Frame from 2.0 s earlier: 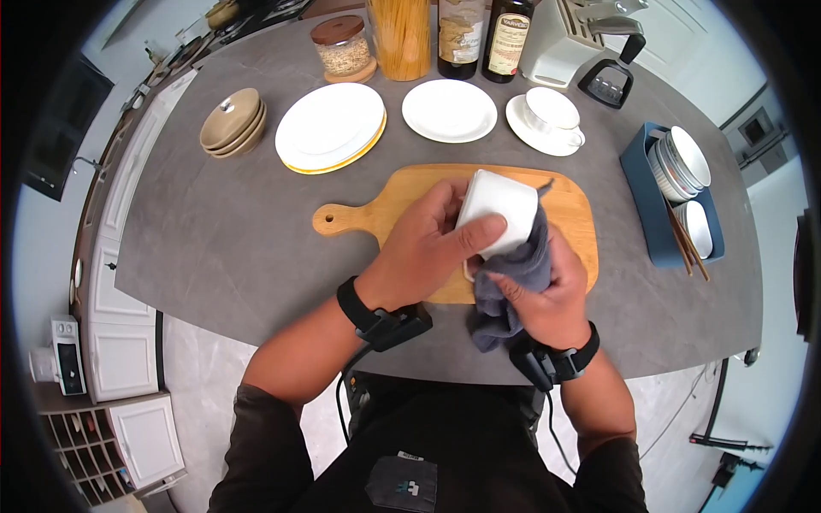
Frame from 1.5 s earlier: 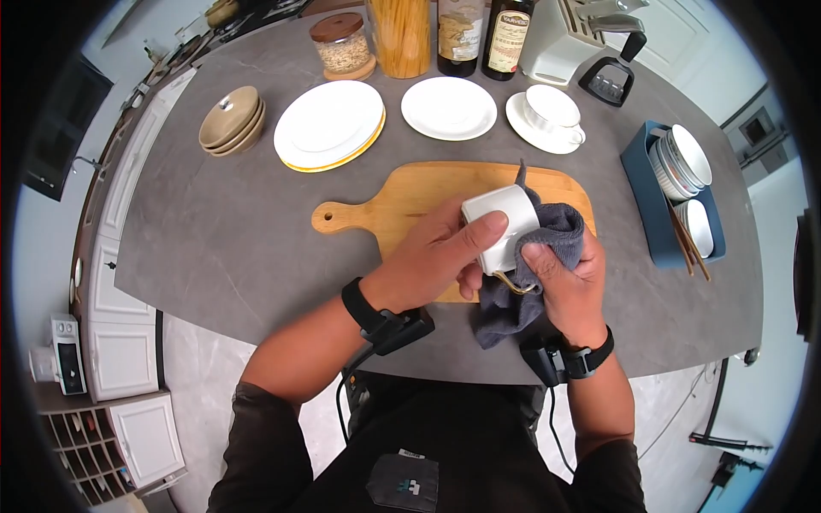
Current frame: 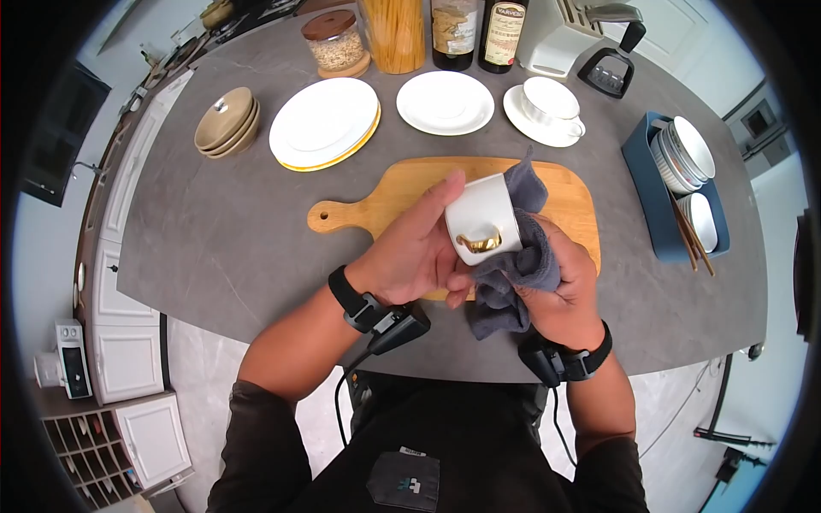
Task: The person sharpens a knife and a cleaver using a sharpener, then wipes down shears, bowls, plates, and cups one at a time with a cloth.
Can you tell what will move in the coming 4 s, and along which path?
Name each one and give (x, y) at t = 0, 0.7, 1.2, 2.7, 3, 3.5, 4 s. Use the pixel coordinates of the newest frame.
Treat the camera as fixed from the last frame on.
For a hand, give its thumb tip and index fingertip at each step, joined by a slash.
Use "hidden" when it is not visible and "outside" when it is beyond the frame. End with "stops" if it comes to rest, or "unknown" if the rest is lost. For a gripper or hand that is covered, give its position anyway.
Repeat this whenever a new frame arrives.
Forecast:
white cup with gold handle: (482, 219) (490, 219) (501, 225) (494, 210) (483, 208) (491, 199) (451, 174)
gray-blue cloth: (520, 263) (515, 272) (518, 279) (535, 252) (498, 280) (487, 298) (549, 222)
left hand: (446, 171)/(509, 214) (503, 233)/(479, 210) (508, 236)/(496, 210) (514, 270)/(478, 165) (507, 246)/(456, 145) (521, 271)/(483, 161) (407, 149)/(475, 152)
right hand: (508, 276)/(507, 227) (490, 272)/(497, 236) (499, 255)/(504, 241) (571, 202)/(533, 181) (568, 209)/(510, 186) (553, 220)/(497, 202) (638, 207)/(585, 173)

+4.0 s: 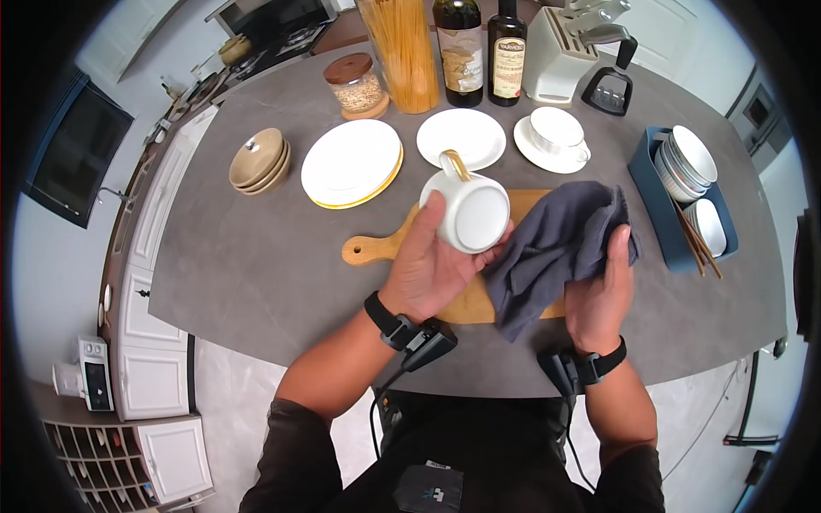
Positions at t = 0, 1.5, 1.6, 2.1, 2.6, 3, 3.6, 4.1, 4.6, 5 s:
white cup with gold handle: (467, 210) (496, 256) (504, 277) (503, 227) (478, 231) (405, 220) (334, 157) (345, 145) stops
gray-blue cloth: (554, 246) (527, 308) (532, 303) (514, 315) (515, 316) (538, 303) (540, 305) (543, 304) (543, 308) (537, 302)
left hand: (428, 192)/(486, 189) (480, 224)/(510, 240) (499, 231)/(520, 269) (509, 273)/(481, 194) (495, 272)/(471, 197) (429, 253)/(394, 196) (359, 172)/(303, 142) (351, 168)/(313, 146) (445, 154)/(446, 171) (436, 154)/(440, 156)
right hand: (631, 223)/(583, 198) (520, 262)/(524, 242) (526, 263)/(533, 237) (543, 234)/(528, 232) (520, 265)/(529, 249) (553, 243)/(556, 237) (554, 249)/(562, 238) (556, 249)/(564, 237) (552, 251)/(561, 241) (549, 244)/(555, 237)

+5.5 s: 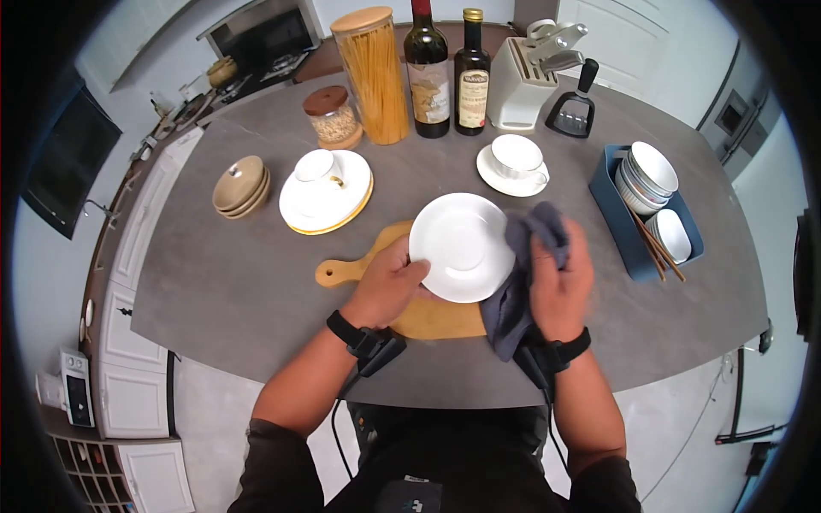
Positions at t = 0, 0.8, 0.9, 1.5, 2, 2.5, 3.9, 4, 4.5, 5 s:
gray-blue cloth: (521, 273) (461, 245) (463, 253) (448, 266) (442, 267) (466, 281) (454, 260) (452, 257) (484, 267) (433, 240)
small white saucer: (462, 248) (447, 248) (449, 250) stops
left hand: (429, 263)/(440, 240) (418, 263)/(426, 235) (418, 265)/(426, 240) (416, 267)/(417, 262) (417, 270)/(424, 250) (414, 269)/(418, 257) (418, 262)/(431, 246) stops
right hand: (539, 239)/(549, 217) (460, 299)/(436, 267) (475, 306)/(449, 276) (461, 277)/(435, 250) (455, 281)/(427, 255) (481, 290)/(457, 269) (450, 306)/(424, 277) (451, 300)/(423, 267) (488, 296)/(478, 266) (414, 261)/(413, 233)

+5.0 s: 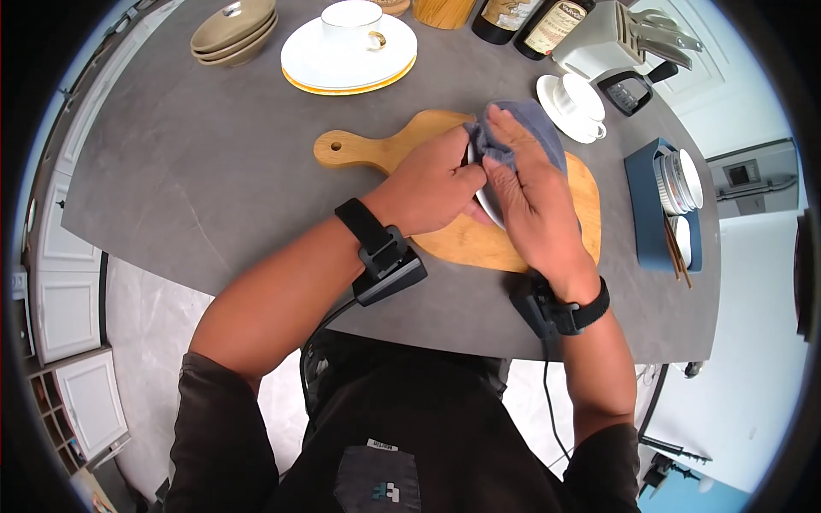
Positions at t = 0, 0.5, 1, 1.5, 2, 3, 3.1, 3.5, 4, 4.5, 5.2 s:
gray-blue cloth: (523, 147) (534, 191) (567, 177) (566, 203) (547, 175) (544, 168) (544, 170) (543, 183) (542, 205) (543, 175) (549, 192)
small white saucer: (511, 171) (514, 167) (512, 167) (513, 170) (508, 163) (511, 163) (511, 163) (512, 163) (511, 175) (522, 129) (526, 149)
left hand: (483, 170)/(501, 157) (483, 164)/(503, 156) (483, 161)/(497, 157) (482, 165)/(502, 151) (494, 141)/(495, 159) (496, 111)/(505, 152) (494, 111)/(506, 152) (495, 136)/(498, 147) (487, 151)/(495, 146) (480, 125)/(487, 115) (492, 93)/(496, 129)
right hand: (491, 165)/(495, 129) (510, 264)/(501, 212) (529, 209)/(530, 172) (539, 269)/(534, 220) (480, 213)/(484, 150) (481, 215)/(466, 161) (481, 208)/(468, 153) (503, 172)/(511, 132) (536, 188)/(569, 153) (571, 139)/(550, 130) (563, 158)/(548, 146)

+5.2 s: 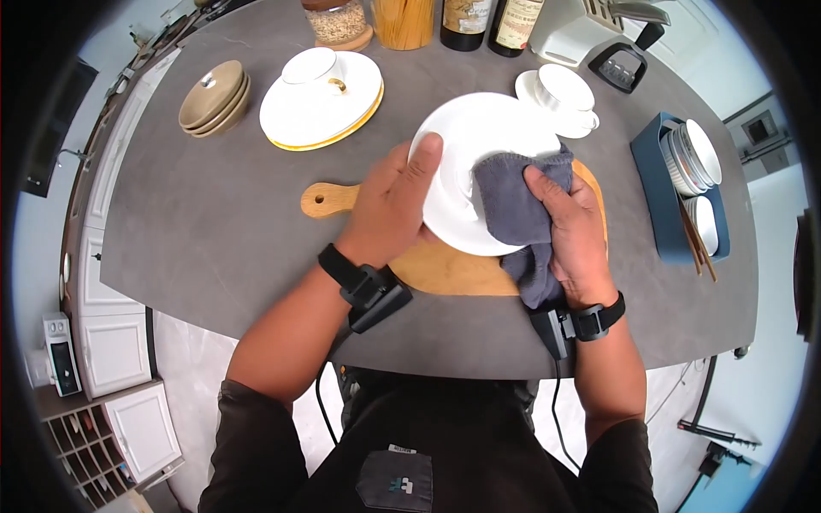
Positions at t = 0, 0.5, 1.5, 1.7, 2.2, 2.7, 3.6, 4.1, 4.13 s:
gray-blue cloth: (523, 212) (515, 221) (520, 212) (593, 199) (584, 216) (579, 205) (532, 195) stops
small white saucer: (486, 173) (482, 168) (457, 171) (484, 209) (511, 185) (504, 191) (504, 196) (506, 183) (508, 188)
left hand: (425, 129)/(453, 158) (412, 128)/(441, 162) (445, 193)/(501, 189) (423, 176)/(510, 235) (420, 126)/(467, 145) (445, 157)/(466, 167) (496, 216)/(499, 202) stops
right hand: (532, 171)/(516, 160) (518, 177)/(498, 175) (480, 249)/(505, 184) (550, 204)/(555, 154) (596, 162)/(568, 157) (584, 167)/(562, 166) (521, 181)/(528, 133) (545, 167)/(541, 153) (541, 170)/(540, 148)

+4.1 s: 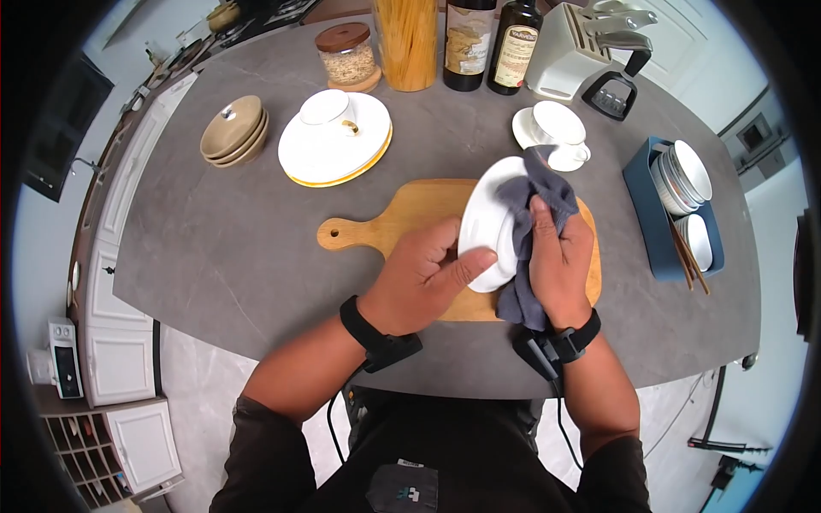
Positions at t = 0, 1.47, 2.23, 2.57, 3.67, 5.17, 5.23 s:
gray-blue cloth: (529, 228) (470, 257) (464, 267) (488, 256) (522, 273) (534, 289) (529, 290)
small white saucer: (500, 223) (466, 201) (477, 210) (489, 210) (474, 212) (499, 233) (499, 233)
left hand: (486, 251)/(488, 237) (441, 192)/(457, 191) (430, 199)/(459, 199) (458, 220)/(481, 229) (447, 206)/(468, 216) (467, 228)/(485, 227) (468, 230)/(486, 228)
right hand: (530, 206)/(530, 185) (466, 292)/(453, 253) (477, 263)/(455, 221) (491, 224)/(496, 189) (511, 257)/(524, 195) (520, 252)/(550, 202) (512, 248)/(547, 201)

